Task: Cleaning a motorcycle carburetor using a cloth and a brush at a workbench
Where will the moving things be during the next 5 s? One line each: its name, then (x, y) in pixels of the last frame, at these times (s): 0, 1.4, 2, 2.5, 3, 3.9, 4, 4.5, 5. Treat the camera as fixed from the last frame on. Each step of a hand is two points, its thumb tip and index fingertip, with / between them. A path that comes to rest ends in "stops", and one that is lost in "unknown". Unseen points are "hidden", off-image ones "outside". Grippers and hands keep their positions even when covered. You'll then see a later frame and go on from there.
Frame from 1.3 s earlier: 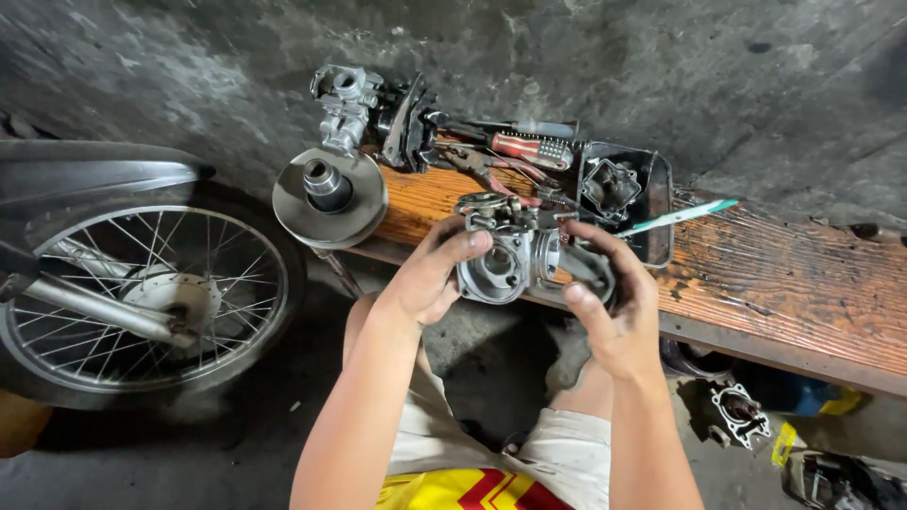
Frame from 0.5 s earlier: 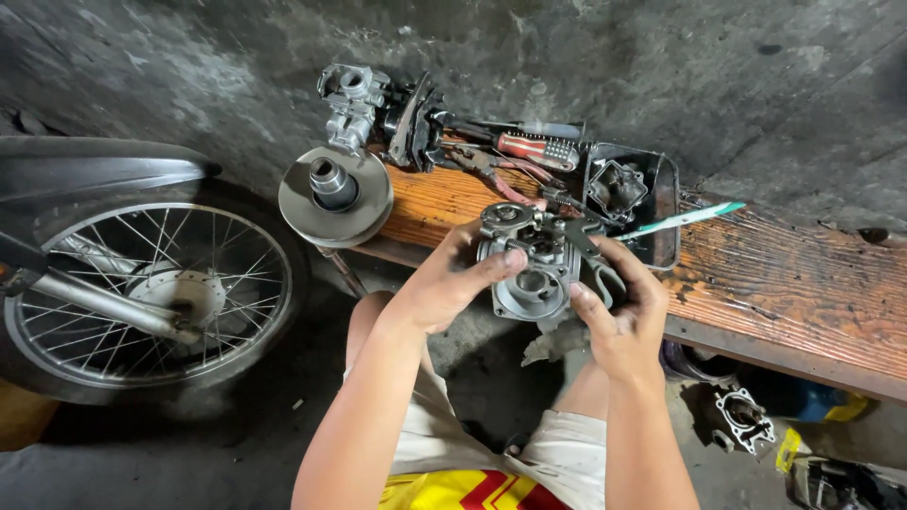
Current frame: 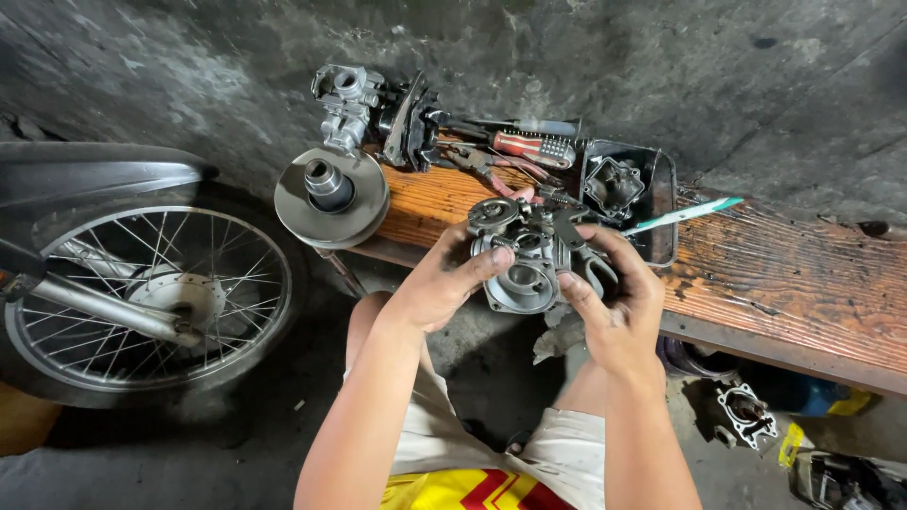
silver metal carburetor body: (527, 256) (546, 253) (546, 256) (549, 260) (551, 262) (548, 266) stops
dirty grey cloth: (594, 283) (611, 277) (613, 283) stops
left hand: (502, 254)/(518, 235) (515, 245)/(517, 199) (514, 247)/(508, 197) (489, 278)/(501, 215) (496, 277)/(506, 214) (490, 285)/(506, 224) (489, 288)/(508, 228) (489, 299)/(493, 246) (493, 301)/(508, 223)
right hand: (560, 272)/(578, 232) (556, 307)/(602, 217) (551, 322)/(599, 224) (562, 325)/(597, 226) (564, 327)/(603, 227) (567, 326)/(598, 228) (566, 328)/(597, 231) (562, 325)/(592, 226) (576, 327)/(587, 235)

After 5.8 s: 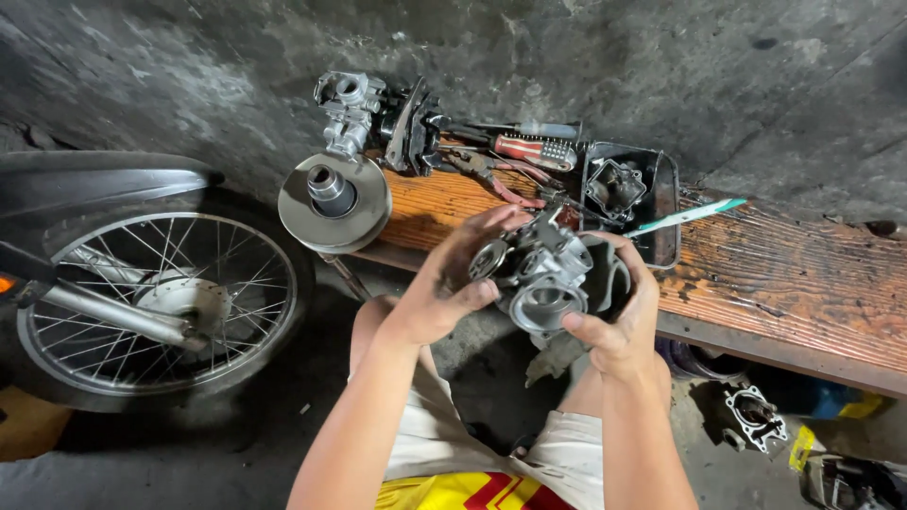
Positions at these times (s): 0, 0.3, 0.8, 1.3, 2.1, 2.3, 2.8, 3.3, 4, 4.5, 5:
silver metal carburetor body: (541, 269) (518, 264) (494, 231) (480, 220) (480, 204) (488, 202) (494, 206) (493, 221) (496, 223) (506, 226) (508, 228)
dirty grey cloth: (604, 286) (587, 278) (565, 281) (541, 288) (519, 259) (504, 300) (537, 302) (528, 290) (550, 264) (540, 283) (550, 276)
left hand: (500, 290)/(513, 203) (496, 265)/(502, 213) (492, 244)/(471, 184) (437, 202)/(457, 190) (437, 206)/(440, 188) (441, 205)/(440, 188) (466, 198)/(447, 188) (499, 192)/(430, 212) (476, 219)/(446, 244) (500, 217)/(452, 246) (514, 214)/(446, 244)
right hand: (562, 319)/(583, 235) (535, 320)/(577, 211) (554, 279)/(598, 249) (557, 284)/(578, 276) (509, 280)/(492, 240) (513, 273)/(490, 244) (527, 256)/(533, 239) (530, 242)/(525, 237) (566, 219)/(567, 213) (561, 225)/(560, 213) (541, 262)/(537, 248)

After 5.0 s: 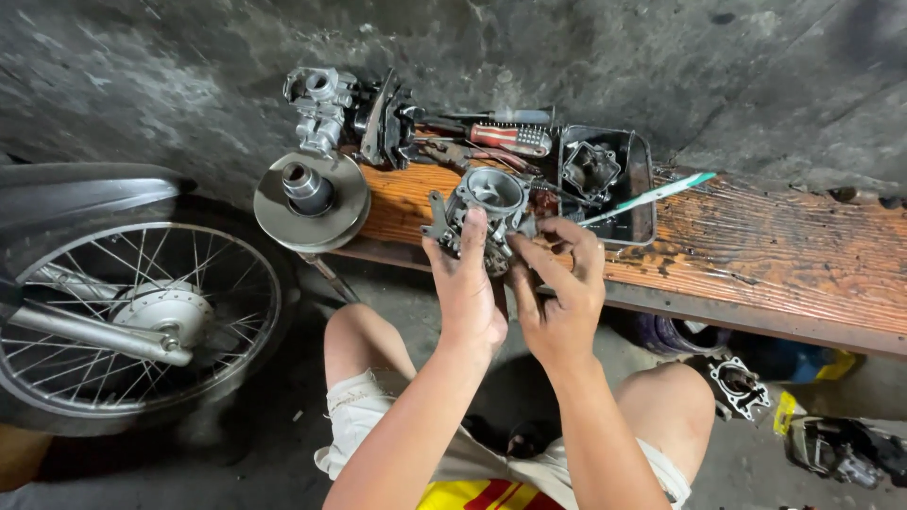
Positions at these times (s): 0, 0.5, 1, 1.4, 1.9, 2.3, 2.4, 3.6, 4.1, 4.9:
silver metal carburetor body: (486, 218) (485, 234) (483, 245) (488, 241) (489, 247) (494, 245) (498, 247) (495, 254) (484, 260) (492, 221)
dirty grey cloth: (530, 262) (557, 230) (529, 235) (533, 252) (563, 232) (536, 232) (541, 237) (525, 251) (585, 280) (561, 203)
left hand: (490, 203)/(427, 239) (477, 229)/(433, 229) (469, 221)/(447, 228) (465, 240)/(452, 244) (487, 223)/(461, 226) (485, 235)/(465, 235) (494, 235)/(474, 235) (470, 254)/(456, 241) (440, 247)/(443, 223) (449, 219)/(447, 198)
right hand: (521, 249)/(516, 236) (606, 203)/(623, 196) (517, 259)/(543, 270) (520, 277)/(529, 291) (546, 262)/(586, 223) (537, 251)/(543, 238) (546, 253)/(550, 240) (535, 277)/(528, 273) (640, 270)/(639, 238) (515, 242)/(556, 188)

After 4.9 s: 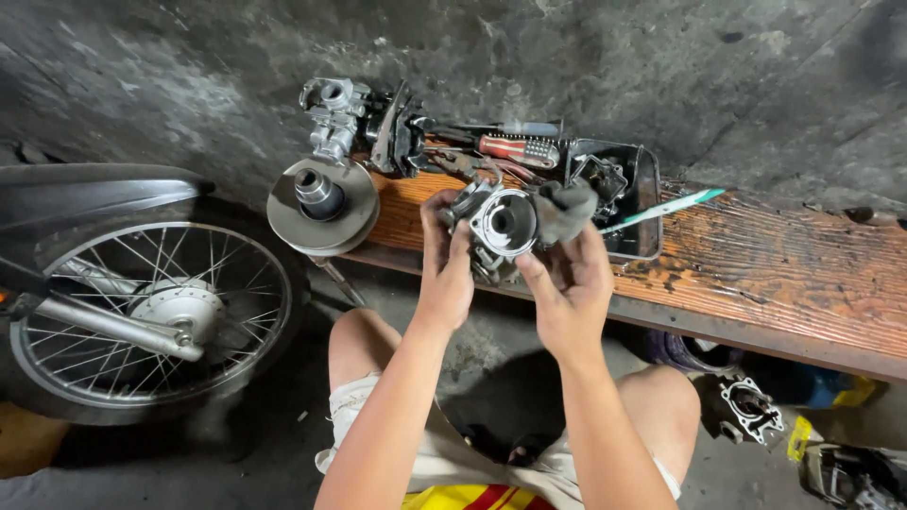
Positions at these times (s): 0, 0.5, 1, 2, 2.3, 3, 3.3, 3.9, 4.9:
silver metal carburetor body: (496, 227) (483, 199) (473, 218) (488, 233) (487, 234) (487, 245) (489, 249) (488, 248) (492, 227)
dirty grey cloth: (564, 211) (554, 205) (548, 224) (517, 228) (517, 226) (482, 211) (483, 219) (483, 214) (513, 231)
left hand: (454, 223)/(453, 202) (494, 219)/(456, 158) (501, 247)/(460, 193) (507, 256)/(488, 212) (506, 250)/(489, 212) (501, 250)/(462, 191) (502, 261)/(463, 188) (480, 249)/(473, 194) (463, 222)/(473, 187)
right hand: (518, 248)/(560, 196) (504, 235)/(542, 205) (560, 219)/(582, 214) (515, 216)/(526, 216) (515, 214)/(526, 221) (497, 231)/(497, 220) (504, 226)/(497, 219) (496, 231)/(490, 220) (497, 250)/(514, 243)

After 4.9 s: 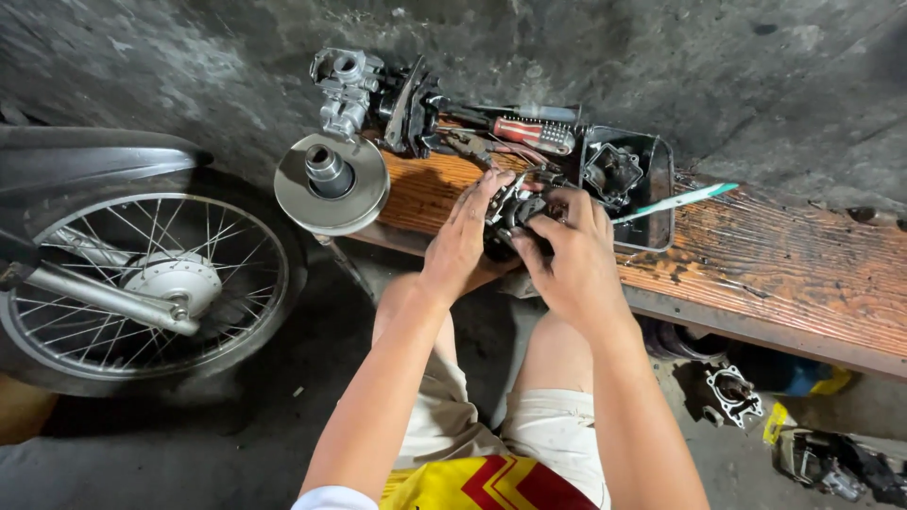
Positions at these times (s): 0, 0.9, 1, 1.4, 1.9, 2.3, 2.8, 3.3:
silver metal carburetor body: (510, 215) (534, 228) (539, 229) (521, 232) (497, 222) (500, 223) (500, 224) (491, 226)
dirty grey cloth: (531, 220) (563, 267) (560, 266) (547, 305) (573, 277) (537, 232) (534, 249) (519, 234)
left hand: (480, 208)/(493, 174) (525, 265)/(547, 201) (534, 249)/(567, 208) (543, 287)/(503, 168) (508, 249)/(487, 186) (514, 251)/(498, 187) stops
right hand: (515, 239)/(532, 232) (521, 263)/(570, 193) (522, 255)/(551, 204) (544, 255)/(552, 224) (583, 256)/(595, 206) (547, 212)/(533, 190) (540, 242)/(533, 215) (517, 248)/(535, 244)

